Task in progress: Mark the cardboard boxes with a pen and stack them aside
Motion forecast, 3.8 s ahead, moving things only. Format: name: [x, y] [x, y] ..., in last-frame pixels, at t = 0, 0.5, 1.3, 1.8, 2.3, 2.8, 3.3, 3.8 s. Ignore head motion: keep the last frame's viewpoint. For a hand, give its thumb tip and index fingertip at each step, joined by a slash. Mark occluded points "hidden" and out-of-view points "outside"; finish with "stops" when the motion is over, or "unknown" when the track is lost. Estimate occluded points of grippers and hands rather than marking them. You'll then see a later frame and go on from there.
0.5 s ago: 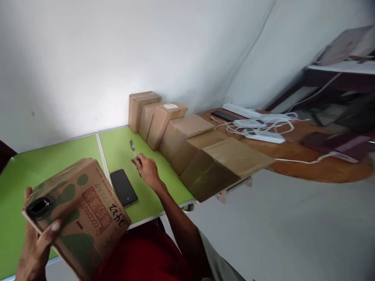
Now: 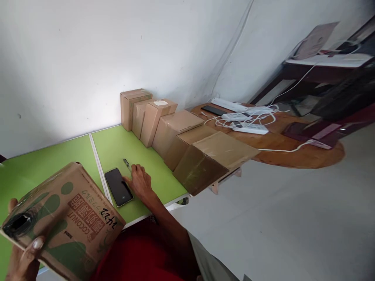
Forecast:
green-printed coconut cardboard box: [69, 224] [66, 223] hidden hidden [68, 203] [64, 206] [71, 208] [75, 206]
smartphone: [118, 187] [117, 189] [85, 184] [83, 191] [120, 180] [125, 183] [125, 188] [126, 187]
right hand: [124, 178]/[129, 173] [117, 198]/[123, 194] [85, 211]/[80, 177] [83, 218]/[75, 185] [121, 186]/[114, 175] [122, 184]/[125, 183] [129, 191]/[131, 190] [105, 213]/[97, 187]

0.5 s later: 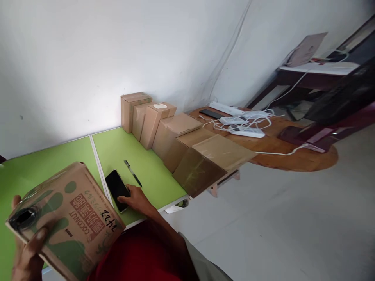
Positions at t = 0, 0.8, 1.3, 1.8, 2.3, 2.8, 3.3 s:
green-printed coconut cardboard box: [67, 222] hidden hidden [70, 203] [65, 206] [72, 208] [76, 206]
smartphone: [118, 190] [90, 182] [87, 190] [122, 180] [127, 184] [126, 189] [127, 189]
right hand: [118, 199]/[124, 195] [90, 208]/[84, 177] [87, 216]/[78, 184] [123, 186]/[116, 176] [123, 185]/[126, 185] [130, 193]/[132, 192] [106, 214]/[98, 188]

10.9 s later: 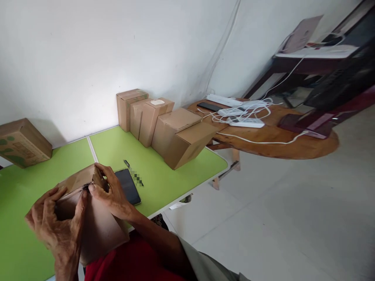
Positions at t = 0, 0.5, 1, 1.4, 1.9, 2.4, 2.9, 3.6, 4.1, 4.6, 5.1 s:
large plain cardboard box: [94, 215] [99, 210] [99, 208] [99, 210] [98, 210] [98, 209] [98, 208] [97, 210] [97, 210] [89, 216] [96, 209]
black and silver pen: [134, 173] [134, 170] [135, 167] [140, 170] [126, 181] [149, 170] [144, 166] [147, 173] stops
smartphone: [128, 187] [128, 187] [128, 187] [128, 187] [128, 187] [128, 187] [128, 187] [125, 187] [156, 192] hidden hidden
left hand: [81, 192]/[66, 189] [89, 190]/[73, 184] [103, 190]/[75, 179] [103, 189]/[76, 179] [102, 189]/[75, 179] [102, 187]/[76, 180] [100, 187]/[74, 179] [99, 187]/[73, 180] [98, 187]/[72, 180] [97, 190]/[73, 180] [100, 188]/[73, 179]
right hand: [85, 188]/[91, 163] [121, 167]/[120, 162] [141, 174]/[139, 175] [122, 173]/[120, 174] [107, 182]/[104, 181] [125, 168]/[126, 175] [146, 173]/[146, 173] [120, 198]/[127, 187] [143, 188]/[138, 180] [115, 216]/[100, 189] [135, 185]/[121, 176]

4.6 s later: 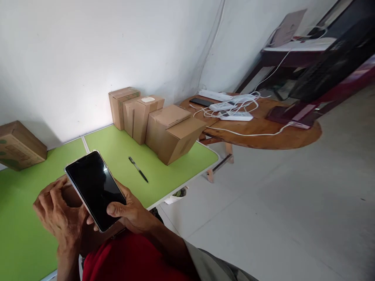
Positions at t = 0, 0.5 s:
large plain cardboard box: [82, 215] [89, 208]
smartphone: [97, 190] [109, 181]
right hand: [102, 212]/[91, 188] [124, 183]/[113, 175]

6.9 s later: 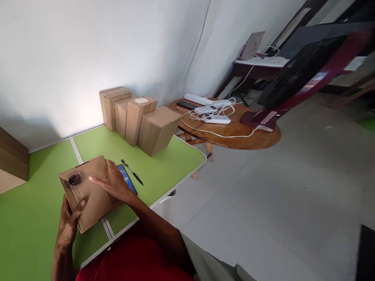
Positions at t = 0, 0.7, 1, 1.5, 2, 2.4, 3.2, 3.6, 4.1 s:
flat cardboard box with black print and white label: [89, 192] [76, 195] [76, 195] [91, 192] [90, 201] [90, 201] [89, 196] [89, 196] [83, 194]
black and silver pen: [132, 172] [132, 172] [130, 167] [137, 158] [87, 186] [92, 184] [128, 148] [135, 164] [139, 171]
smartphone: [127, 180] [127, 180] [127, 180] [127, 180] [127, 180] [127, 180] [127, 180] [127, 180] [119, 185]
left hand: [85, 199]/[78, 188] [65, 187]/[54, 186] [63, 190]/[52, 187] [79, 196]/[68, 187] [82, 203]/[68, 190] [79, 202]/[68, 190] [77, 199]/[67, 191] [76, 199]/[66, 191] [72, 199]/[62, 192]
right hand: [88, 178]/[99, 161] [76, 186]/[95, 154] [133, 171]/[134, 167] [121, 161]/[124, 164] [73, 191]/[78, 188] [80, 189]/[84, 191] [115, 154]/[115, 161] [137, 172]/[139, 175] [118, 199]/[129, 183]

